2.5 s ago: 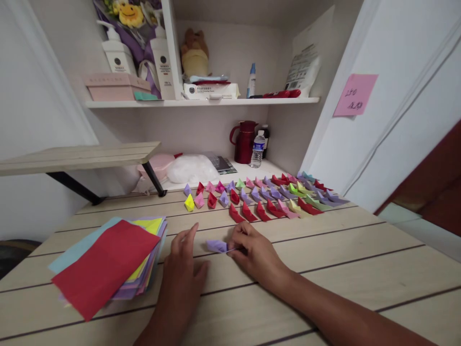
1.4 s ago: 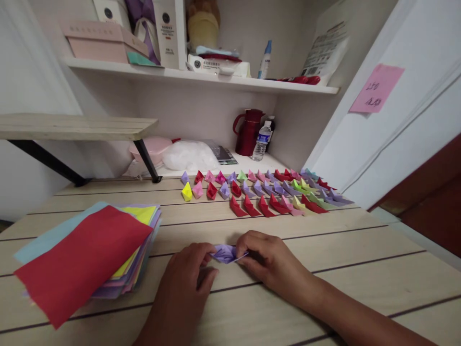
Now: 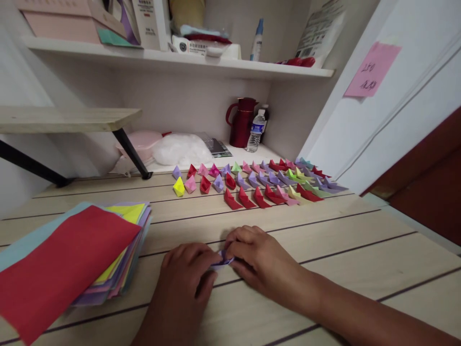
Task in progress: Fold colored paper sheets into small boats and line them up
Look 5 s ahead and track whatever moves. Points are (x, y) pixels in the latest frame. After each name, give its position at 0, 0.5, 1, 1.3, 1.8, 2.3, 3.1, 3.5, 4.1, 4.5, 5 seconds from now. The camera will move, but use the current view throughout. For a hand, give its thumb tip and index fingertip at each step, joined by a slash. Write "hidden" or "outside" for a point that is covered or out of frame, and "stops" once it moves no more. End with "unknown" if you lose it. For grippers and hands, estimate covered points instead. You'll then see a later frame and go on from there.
purple paper boat: (223, 259) (228, 261) (228, 259) (230, 264) (229, 265) (229, 268) (225, 266) (224, 268) (226, 267) (223, 262) (227, 262)
left hand: (206, 271)/(221, 260) (203, 281)/(227, 272) (208, 279)/(221, 266) (210, 277)/(223, 277) (212, 277)/(224, 276) (211, 275)/(221, 280) (211, 276)/(221, 281) (206, 279)/(219, 272) (210, 277)/(224, 272) (206, 277)/(216, 269) (208, 275)/(218, 279)
right hand: (231, 261)/(223, 263) (243, 256)/(235, 260) (244, 258)/(240, 257) (240, 266)/(239, 271) (239, 271)/(240, 274) (240, 280)/(236, 279) (242, 294)/(230, 288) (240, 283)/(231, 279) (236, 276)/(229, 277) (233, 274)/(232, 268) (236, 263)/(236, 258)

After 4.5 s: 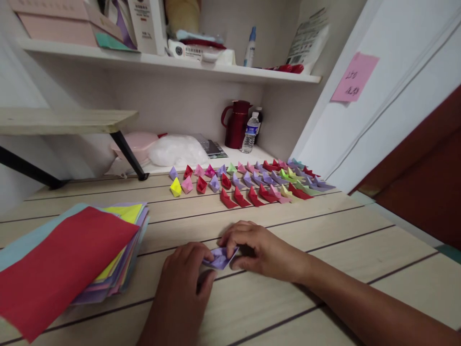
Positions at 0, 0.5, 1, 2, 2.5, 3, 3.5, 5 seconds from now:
purple paper boat: (220, 259) (224, 258) (224, 260) (227, 266) (228, 255) (227, 255) (226, 258) (219, 233)
left hand: (204, 273)/(214, 266) (206, 271)/(216, 274) (207, 272)/(218, 272) (208, 283)/(226, 286) (211, 270)/(219, 277) (210, 274)/(222, 271) (206, 270)/(219, 265) (194, 254)/(197, 236)
right hand: (229, 268)/(229, 263) (232, 258)/(233, 253) (232, 269)/(236, 258) (229, 258)/(231, 266) (244, 254)/(237, 238) (240, 252)/(242, 255) (241, 254)/(241, 258) (232, 240)/(233, 242)

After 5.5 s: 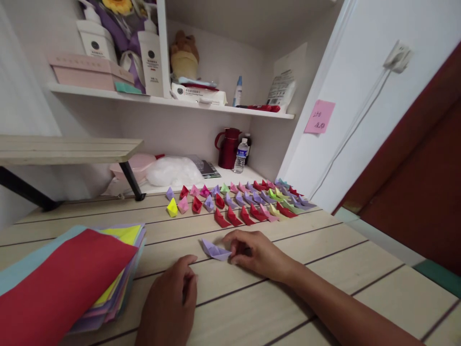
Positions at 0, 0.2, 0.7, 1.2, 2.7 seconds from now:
purple paper boat: (217, 251) (218, 252) (213, 237) (206, 223) (209, 222)
left hand: (189, 277)/(197, 261) (190, 277)/(197, 261) (192, 277)/(202, 278) (190, 279)/(203, 280) (193, 280)/(203, 287)
right hand: (231, 263)/(223, 248) (229, 261)/(229, 260) (221, 246)/(221, 249) (214, 233)/(213, 233) (225, 236)/(221, 237)

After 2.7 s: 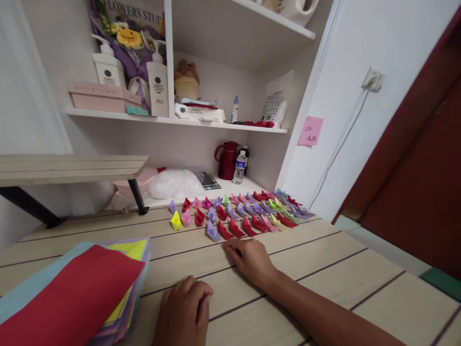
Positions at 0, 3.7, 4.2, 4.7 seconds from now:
light blue paper sheet: (45, 275) (59, 297) (56, 282) (72, 243)
right hand: (230, 248)/(225, 250) outside/(20, 311) (36, 322)/(27, 325) (74, 247)/(64, 257)

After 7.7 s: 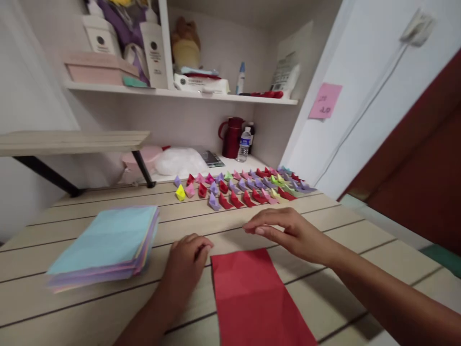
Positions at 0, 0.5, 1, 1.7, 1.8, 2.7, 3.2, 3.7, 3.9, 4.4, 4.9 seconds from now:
red paper sheet: (254, 300) (269, 306) (294, 345) (253, 297) (256, 300) (261, 320) (254, 308) (274, 336) (265, 327) (269, 327) (271, 332)
left hand: (206, 245)/(213, 251) (250, 341)/(247, 280) outside/(263, 317) (217, 313)/(207, 272) (222, 316)/(215, 274) outside/(255, 345) outside/(249, 317) outside/(275, 330) outside/(275, 323) outside/(274, 320) outside/(274, 323)
right hand: (256, 230)/(242, 229) outside/(283, 293) outside/(303, 292) (282, 279)/(264, 259) (282, 279)/(266, 259) (297, 292)/(273, 258) (298, 304)/(272, 281) (301, 297)/(281, 283) (297, 323)/(276, 305) (296, 320)/(275, 303) (296, 316)/(280, 307)

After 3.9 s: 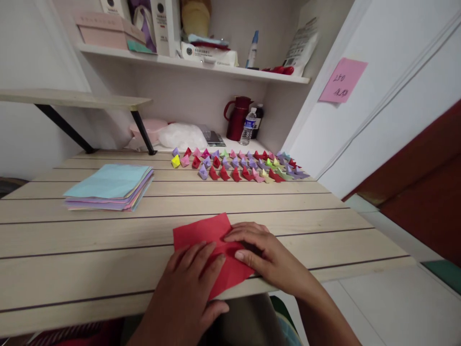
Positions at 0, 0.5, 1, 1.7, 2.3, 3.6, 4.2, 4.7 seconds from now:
red paper sheet: (212, 253) (213, 252) (214, 255) (213, 249) (213, 245) (212, 251) (208, 234) (220, 235)
left hand: (221, 301)/(224, 256) (220, 290)/(223, 254) (228, 325)/(224, 258) (211, 282)/(219, 255) (210, 276)/(211, 246) (217, 285)/(220, 256) (218, 256)/(217, 239) (230, 250)/(234, 246)
right hand: (236, 254)/(226, 242) (236, 252)/(225, 242) (237, 249)/(227, 244) (262, 219)/(254, 218) (265, 252)/(249, 236) (246, 248)/(242, 251) (264, 223)/(261, 231) (244, 242)/(243, 236)

